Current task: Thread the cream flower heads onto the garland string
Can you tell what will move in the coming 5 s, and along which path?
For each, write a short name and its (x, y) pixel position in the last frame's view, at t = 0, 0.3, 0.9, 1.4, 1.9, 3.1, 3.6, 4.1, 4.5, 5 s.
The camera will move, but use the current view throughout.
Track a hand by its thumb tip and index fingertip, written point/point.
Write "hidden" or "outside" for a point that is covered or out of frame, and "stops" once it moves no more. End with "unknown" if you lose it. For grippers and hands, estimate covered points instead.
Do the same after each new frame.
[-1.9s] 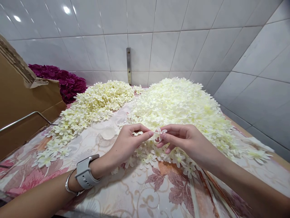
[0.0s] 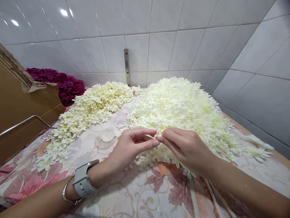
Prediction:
cream flower head: (159, 134) (160, 133) (158, 140) (158, 135) (146, 131) (145, 130) (146, 130) hidden hidden hidden
cream flower head: hidden hidden hidden hidden hidden (172, 133) (159, 137) (156, 134) (160, 136) (158, 138)
left hand: (161, 141)/(160, 135) (162, 142)/(162, 143) (158, 138)/(159, 144) (156, 141)/(153, 142) (148, 129)/(144, 133) (146, 129)/(143, 132) (153, 132)/(145, 134) (159, 138)/(158, 142) (162, 142)/(162, 145) (156, 140)/(157, 146)
right hand: (160, 137)/(167, 148) (157, 139)/(170, 153) (159, 140)/(181, 153) (158, 138)/(171, 151) (163, 131)/(172, 149) (159, 135)/(182, 149) (163, 134)/(154, 136) (160, 139)/(164, 142) (159, 138)/(168, 149) (155, 144)/(167, 150)

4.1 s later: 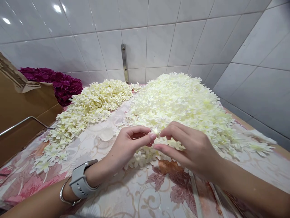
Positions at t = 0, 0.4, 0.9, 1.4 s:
right hand: (160, 137)/(163, 140) (159, 137)/(168, 147) (154, 143)/(167, 148) (159, 137)/(166, 142)

